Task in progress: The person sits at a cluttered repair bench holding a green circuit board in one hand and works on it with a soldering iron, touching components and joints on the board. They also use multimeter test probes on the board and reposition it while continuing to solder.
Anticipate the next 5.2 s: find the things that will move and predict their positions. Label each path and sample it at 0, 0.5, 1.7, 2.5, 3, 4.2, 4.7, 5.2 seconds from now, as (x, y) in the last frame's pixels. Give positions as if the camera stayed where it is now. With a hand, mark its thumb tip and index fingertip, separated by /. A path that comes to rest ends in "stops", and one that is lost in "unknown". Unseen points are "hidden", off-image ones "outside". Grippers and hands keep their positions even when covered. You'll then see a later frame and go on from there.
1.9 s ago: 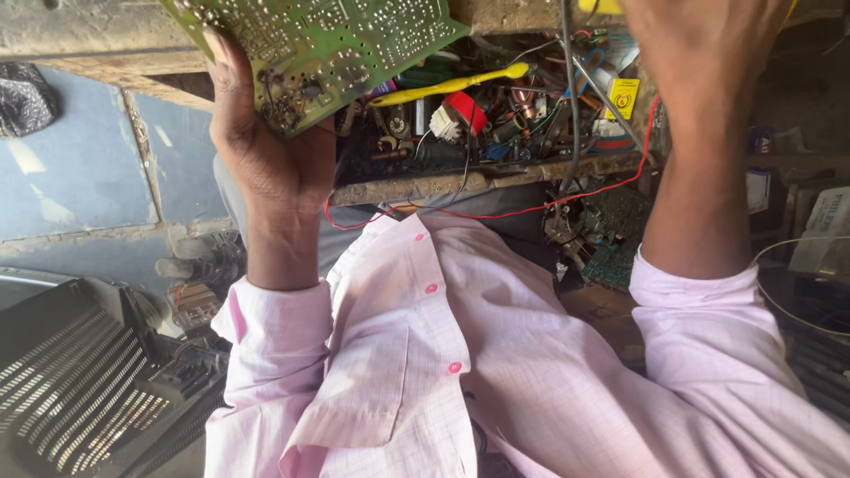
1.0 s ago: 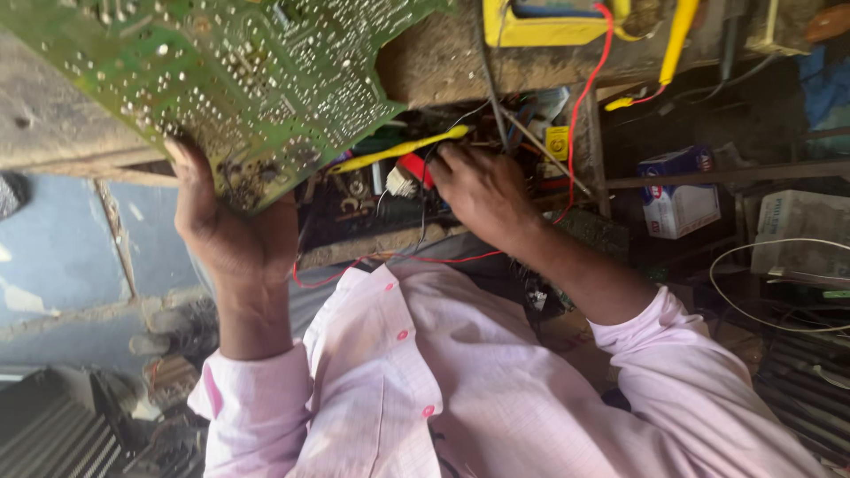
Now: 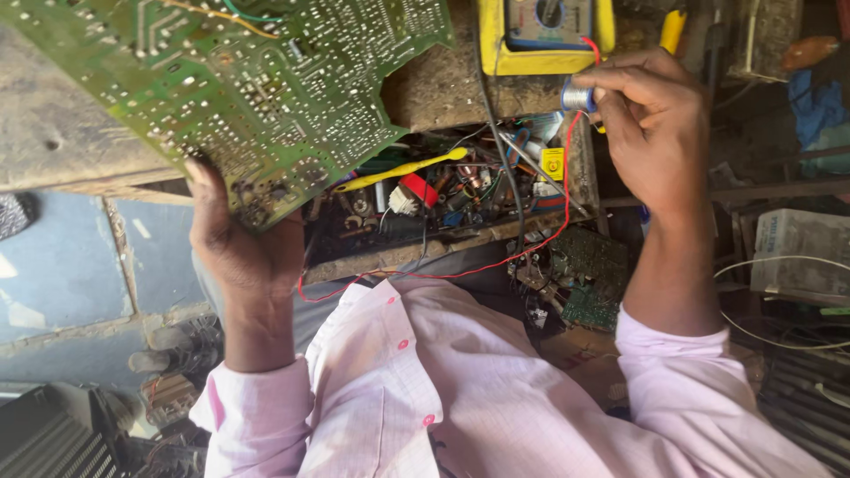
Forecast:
green circuit board: (252, 80) (237, 80) (202, 58) (191, 53) (188, 63) (187, 66) (227, 68) outside
blue spool of solder wire: (576, 96) (557, 47) outside stops
soldering iron with black handle: (715, 53) (715, 53) (715, 53) (737, 50) (685, 178) (643, 157) (676, 161) (584, 134)
yellow multimeter: (547, 32) (523, 8) outside stops
left hand: (189, 171)/(204, 114) (178, 167)/(185, 109) (130, 164)/(162, 110) (114, 159)/(151, 104) (106, 168)/(142, 107) (95, 156)/(141, 103) (126, 149)/(155, 108) (162, 100)/(168, 61)
right hand: (599, 85)/(583, 77) (587, 38)/(563, 35) (536, 108)/(539, 91) (728, 69)/(737, 68) (710, 199)/(728, 191) (657, 181)/(676, 172) (711, 187)/(723, 177) (667, 131)/(662, 125)

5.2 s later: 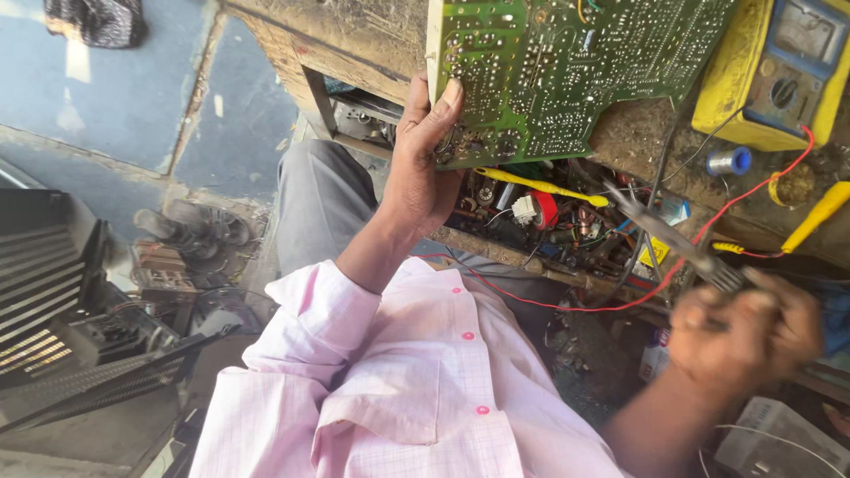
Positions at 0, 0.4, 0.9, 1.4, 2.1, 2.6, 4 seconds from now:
green circuit board: (564, 64) (565, 46) (566, 35) (563, 30) (560, 21) (531, 58) (444, 36)
soldering iron with black handle: (715, 271) (650, 197) (640, 178) (643, 172) (646, 168) (838, 284) (782, 303)
left hand: (450, 89)/(461, 61) (420, 66)/(452, 46) (419, 55)/(454, 46) (413, 51)/(449, 40) (405, 40)/(446, 34) (384, 55)/(428, 38) (313, 54)/(358, 17)
right hand: (763, 299)/(760, 292) (697, 209)/(684, 214) (688, 193)/(677, 197) (681, 185)/(678, 185) (696, 179)/(683, 183) outside (804, 333)/(811, 333)

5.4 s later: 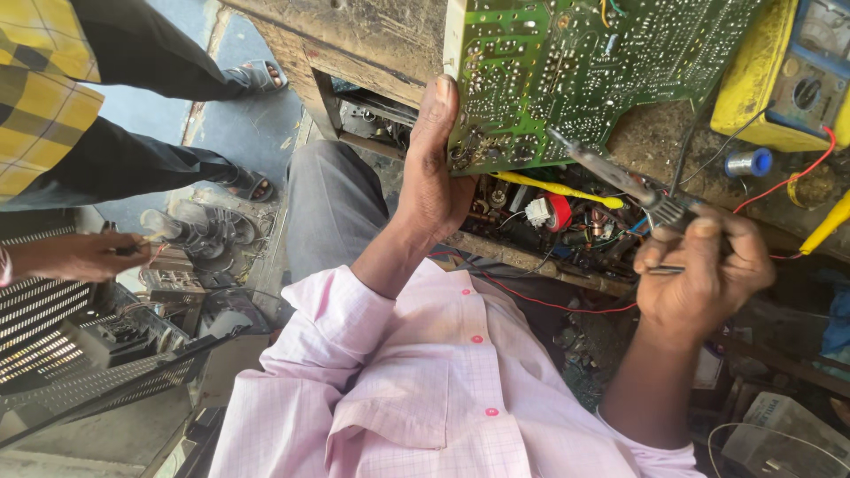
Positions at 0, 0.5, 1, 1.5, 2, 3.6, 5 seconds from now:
green circuit board: (582, 69) (583, 73) (583, 73) (583, 75) (582, 77) (599, 11) (580, 69)
soldering iron with black handle: (664, 208) (649, 194) (646, 194) (642, 192) (643, 193) hidden (643, 189)
left hand: (439, 87)/(475, 68) (444, 90)/(477, 75) (443, 89)/(478, 74) (442, 90)/(477, 72) (443, 90)/(478, 75) (449, 48)/(475, 29) (443, 87)/(476, 67)
right hand: (709, 219)/(695, 225) (693, 206)/(682, 212) (685, 204)/(677, 209) (674, 202)/(673, 204) (680, 204)/(675, 207) (666, 97)/(665, 105) (684, 198)/(676, 203)

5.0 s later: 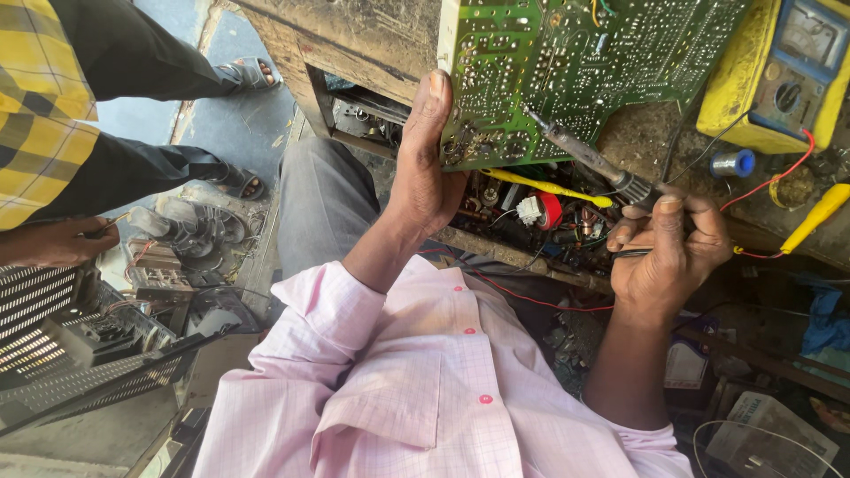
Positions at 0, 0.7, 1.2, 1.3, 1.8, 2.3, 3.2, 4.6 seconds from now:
soldering iron with black handle: (632, 189) (632, 192) (631, 195) (631, 193) (624, 189) (735, 246) (740, 161) (714, 101)
left hand: (434, 82)/(467, 63) (434, 83)/(469, 71) (434, 84)/(471, 67) (433, 86)/(470, 68) (432, 84)/(469, 65) (424, 84)/(460, 60) (444, 79)/(477, 72) (446, 89)/(480, 81)
right hand: (672, 197)/(664, 203) (667, 200)/(660, 202) (663, 207)/(661, 204) (660, 206)/(657, 206) (661, 201)/(656, 203) (776, 264)/(749, 275) (796, 176)/(803, 179) (768, 100)/(777, 88)

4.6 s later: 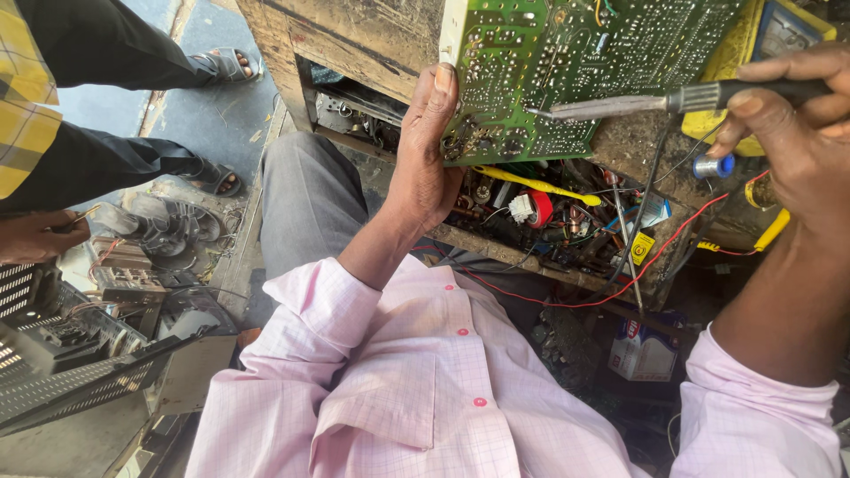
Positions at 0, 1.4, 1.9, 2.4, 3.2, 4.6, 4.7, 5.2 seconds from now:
green circuit board: (571, 64) (559, 80) (469, 77) (486, 76) (558, 73) stops
soldering iron with black handle: (697, 98) (758, 229) outside (800, 293) (626, 202) (612, 196) stops
left hand: (441, 77)/(473, 72) (427, 88)/(462, 70) (372, 98)/(404, 68) (380, 91)/(395, 69) (423, 77)/(457, 59) stops
right hand: (748, 98)/(756, 87) (793, 262)/(778, 254) (847, 359)/(845, 358) (782, 325)/(801, 326) (652, 218)/(648, 214) (632, 213)/(628, 205) stops

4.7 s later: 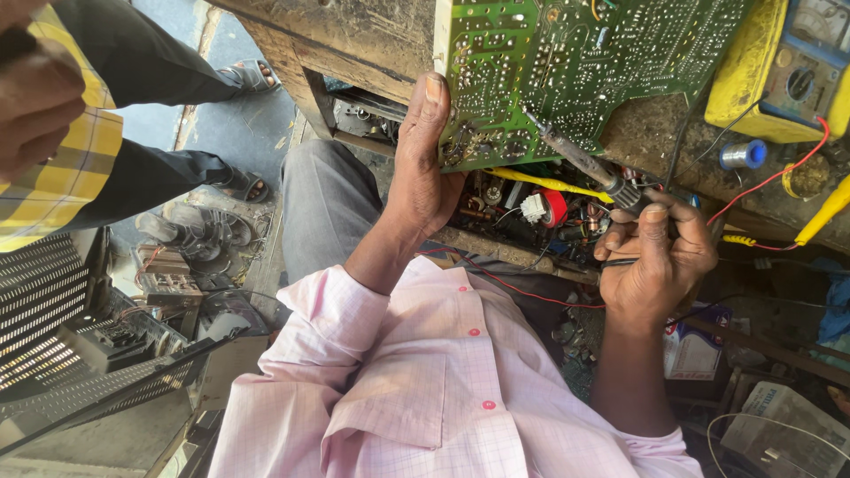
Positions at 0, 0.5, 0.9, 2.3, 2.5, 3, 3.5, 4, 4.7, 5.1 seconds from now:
green circuit board: (568, 66) (571, 64) (569, 63) (480, 49) (448, 62) (472, 117) (493, 120) (481, 90) (481, 28) (484, 19)
soldering iron with black handle: (624, 194) (624, 195) (643, 197) outside outside outside outside outside hidden hidden
test probe with red lead: hidden hidden hidden hidden hidden hidden hidden (433, 212) outside (834, 204)
left hand: (430, 86)/(466, 63) (430, 85)/(465, 66) (429, 85)/(466, 65) (374, 90)/(397, 39) (356, 87)/(395, 48) (366, 81)/(416, 55) (388, 77)/(439, 72) (376, 69)/(425, 43) (367, 81)/(406, 37) (364, 85)/(394, 30)
right hand: (655, 207)/(651, 200) (655, 208)/(650, 201) (677, 214)/(669, 206) outside outside (824, 266)/(806, 264) (506, 233)/(506, 215) (449, 210)/(443, 194) (843, 234)/outside (795, 194)/(827, 197)

